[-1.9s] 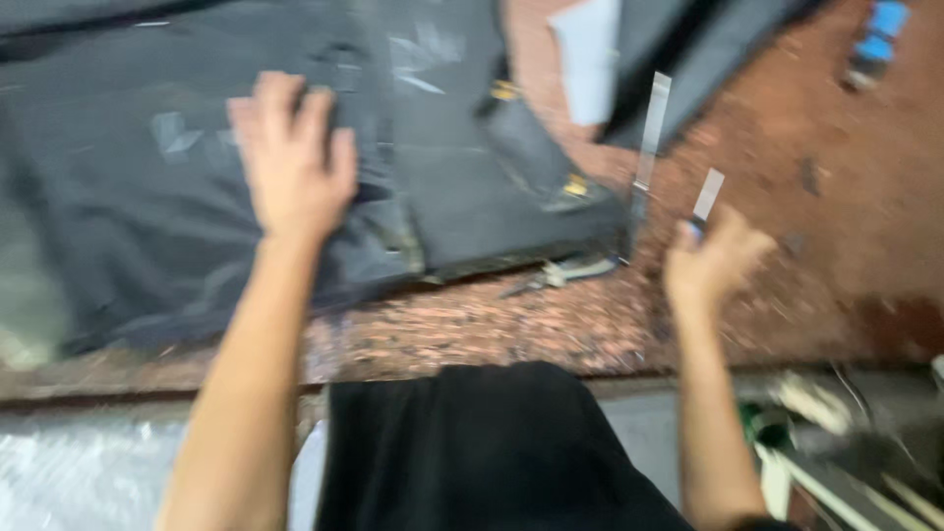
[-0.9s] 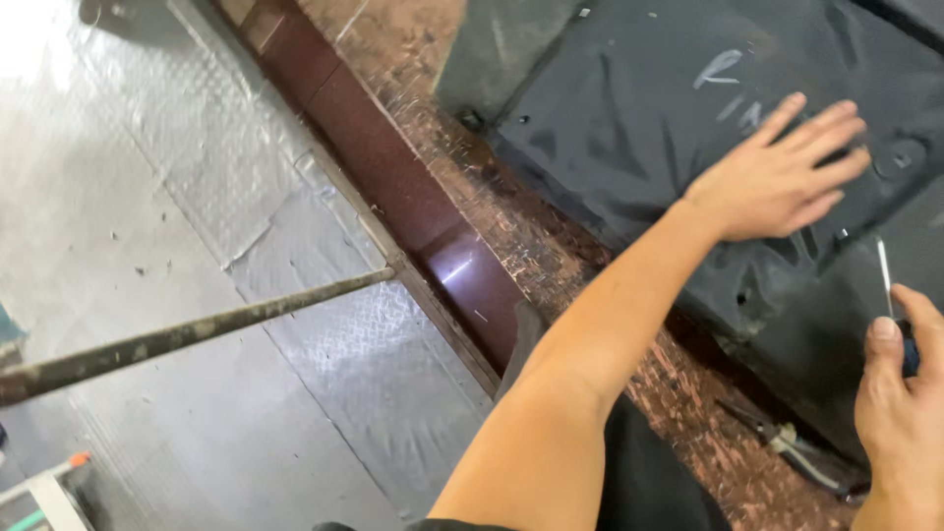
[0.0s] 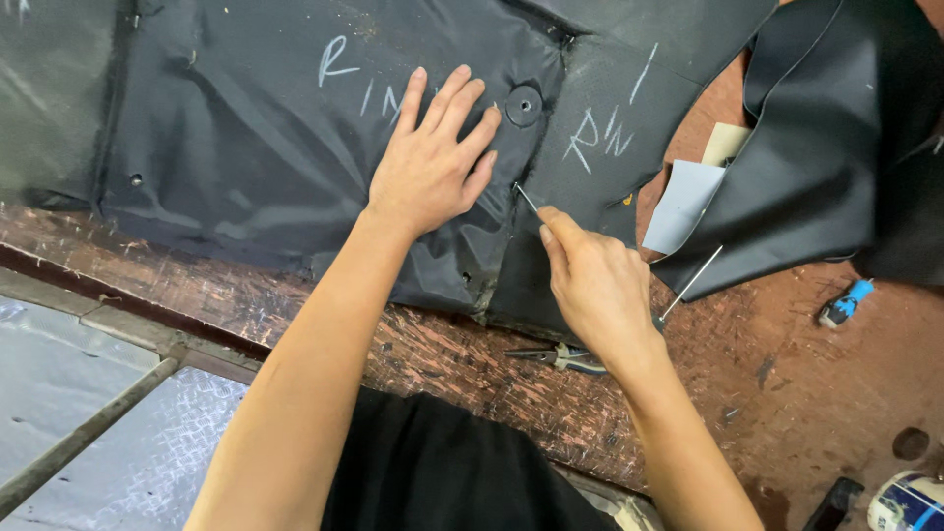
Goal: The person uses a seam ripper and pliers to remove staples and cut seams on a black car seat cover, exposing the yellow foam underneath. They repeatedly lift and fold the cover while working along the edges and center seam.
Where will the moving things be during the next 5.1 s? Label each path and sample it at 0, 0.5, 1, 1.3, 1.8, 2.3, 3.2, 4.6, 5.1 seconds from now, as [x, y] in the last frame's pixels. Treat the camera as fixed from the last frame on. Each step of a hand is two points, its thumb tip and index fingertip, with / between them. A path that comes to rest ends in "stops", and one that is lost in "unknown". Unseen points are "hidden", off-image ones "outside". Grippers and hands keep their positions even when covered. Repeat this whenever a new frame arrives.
black car seat back with chalk marks: [391, 59] [383, 65] [378, 54] [381, 51] [386, 33] [383, 75] [378, 68] [384, 84] [378, 73]
small blue-handled screwdriver: [543, 218] [534, 207] [551, 194] [558, 202] [574, 192] [559, 199] [569, 201] [555, 208] [544, 204]
right hand: [545, 233]/[543, 210] [546, 214]/[550, 215] [556, 192]/[567, 200] [557, 206]/[585, 216] [565, 202]/[576, 179] [552, 212]/[569, 206] [566, 209]/[584, 225] [564, 234]/[563, 204] [550, 226]/[560, 210]

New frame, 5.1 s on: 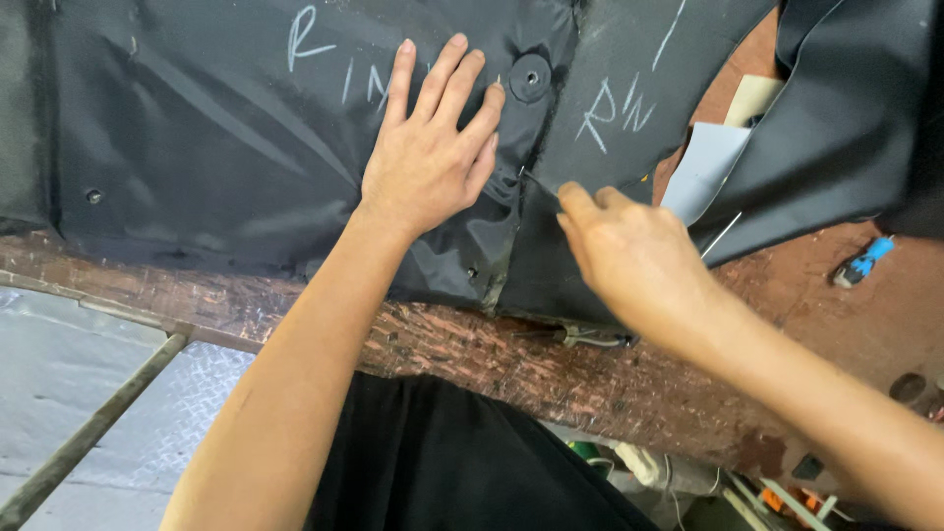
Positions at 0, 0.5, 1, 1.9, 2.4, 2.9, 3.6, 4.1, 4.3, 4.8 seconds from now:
black car seat back with chalk marks: [361, 52] [367, 37] [367, 38] [366, 12] outside outside outside outside outside outside
small blue-handled screwdriver: [558, 198] [575, 198] [589, 218] [588, 202] [594, 307] [550, 341] [485, 304] [630, 158] [662, 78] [551, 97]
left hand: [489, 141]/[489, 94] [490, 143]/[492, 92] [489, 142]/[494, 90] [487, 142]/[495, 91] [483, 139]/[492, 87] [458, 103]/[468, 65] outside outside outside outside
right hand: [566, 223]/[576, 204] [572, 213]/[590, 190] [601, 221]/[589, 250] [585, 217]/[607, 195] [572, 306]/[586, 308] [532, 318]/[560, 305] [474, 275]/[543, 309] [638, 113]/[719, 109] [667, 47]/[717, 47] [543, 68]/[575, 82]

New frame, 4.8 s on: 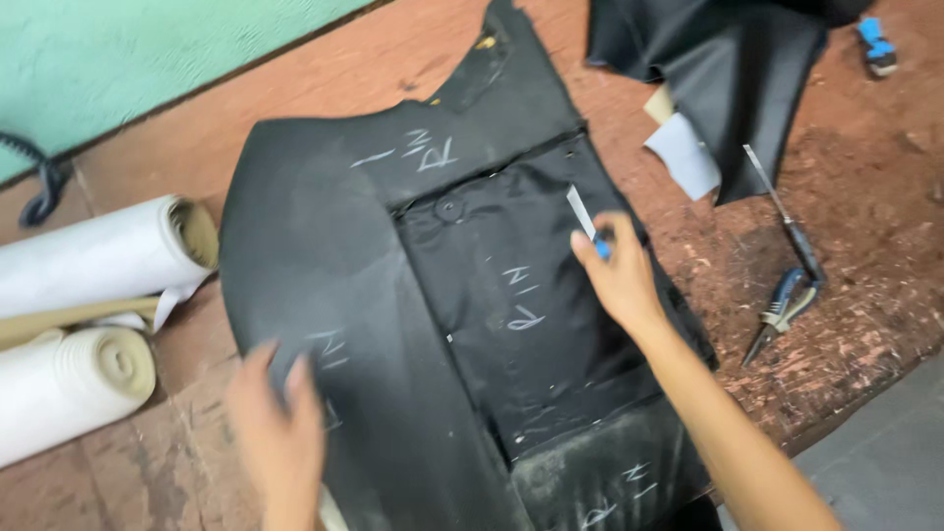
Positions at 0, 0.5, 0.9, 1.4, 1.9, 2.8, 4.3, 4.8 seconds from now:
small blue-handled screwdriver: [599, 242] [521, 217] [506, 201] [505, 193] [501, 184] [497, 196] hidden hidden
left hand: [301, 376]/[274, 358] [483, 186]/[473, 95] [485, 159]/[466, 105] [468, 127]/[458, 110] [464, 124]/[458, 108] [460, 117]/[455, 115] unknown
right hand: [582, 239]/[599, 223] [522, 245]/[525, 215] [507, 225]/[510, 200] [508, 216]/[511, 193] [505, 204]/[508, 189] [493, 219]/[501, 195] unknown

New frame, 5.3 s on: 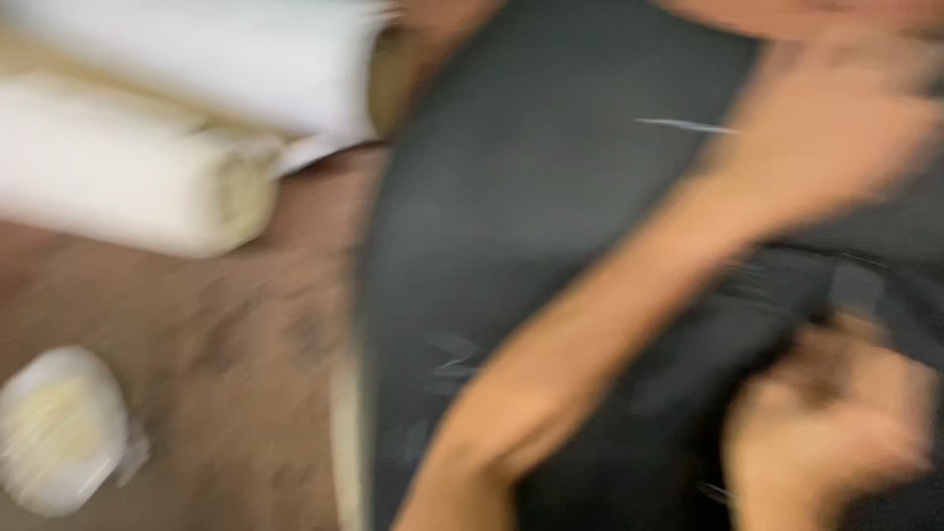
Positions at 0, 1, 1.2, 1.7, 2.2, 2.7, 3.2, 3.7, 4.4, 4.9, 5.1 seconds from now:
black car seat back with chalk marks: hidden [688, 377] [684, 380] [677, 405] [659, 418] [647, 387] [637, 424] outside [683, 457] [668, 469] [639, 410]

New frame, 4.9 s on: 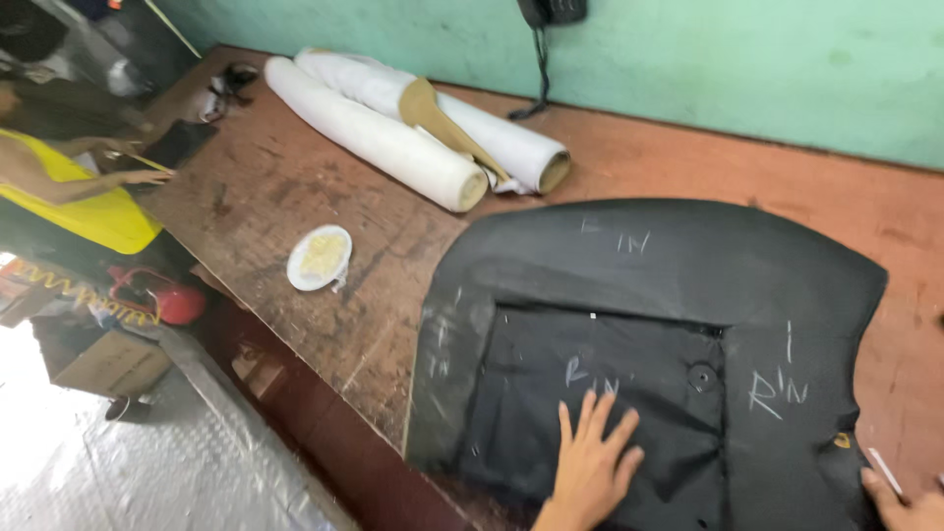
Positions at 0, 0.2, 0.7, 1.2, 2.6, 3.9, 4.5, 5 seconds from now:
small blue-handled screwdriver: [895, 490] outside hidden hidden hidden outside [733, 398] [725, 382]
left hand: [641, 457]/[633, 415] [621, 457]/[617, 420] [676, 394]/[686, 369] [702, 388]/[711, 367] [707, 386]/[696, 383] [706, 410]/[721, 382] [696, 407]/[714, 380] [689, 403]/[699, 387]
right hand: [845, 444]/[861, 427] [847, 496]/[872, 497] outside [753, 472]/[773, 457] unknown

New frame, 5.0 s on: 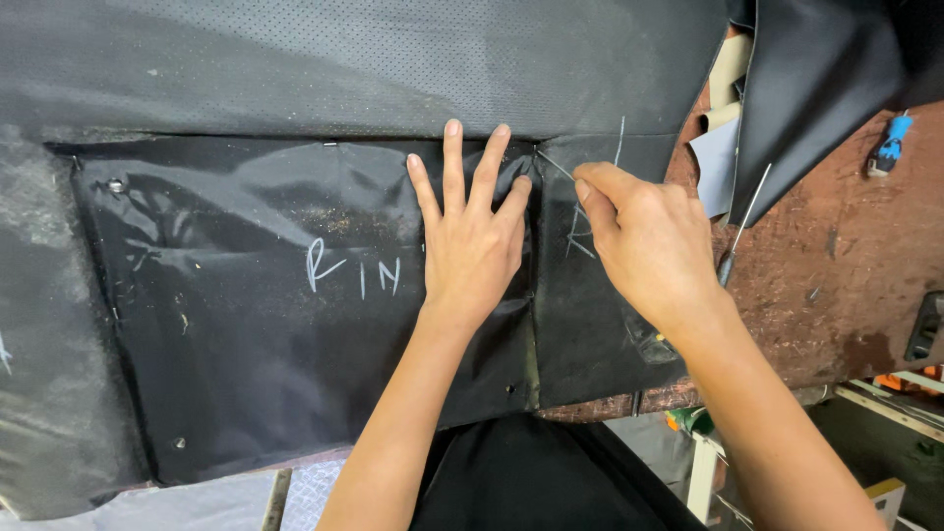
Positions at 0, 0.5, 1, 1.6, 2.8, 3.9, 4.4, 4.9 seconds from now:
small blue-handled screwdriver: [575, 180] [605, 157] [631, 136] [617, 172] [629, 145] hidden [589, 138] [601, 131]
left hand: [516, 211]/[522, 183] [512, 213]/[518, 185] [518, 212]/[526, 177] [515, 211]/[527, 168] [526, 200]/[525, 150] [523, 207]/[539, 160] [526, 203]/[541, 160] [524, 202]/[526, 176]
right hand: [581, 185]/[577, 174] [580, 163]/[577, 168] [602, 122]/[604, 137] [611, 176]/[608, 155] [625, 163]/[613, 140] [588, 179]/[589, 171] [623, 157]/[604, 134] [617, 134]/[613, 119]

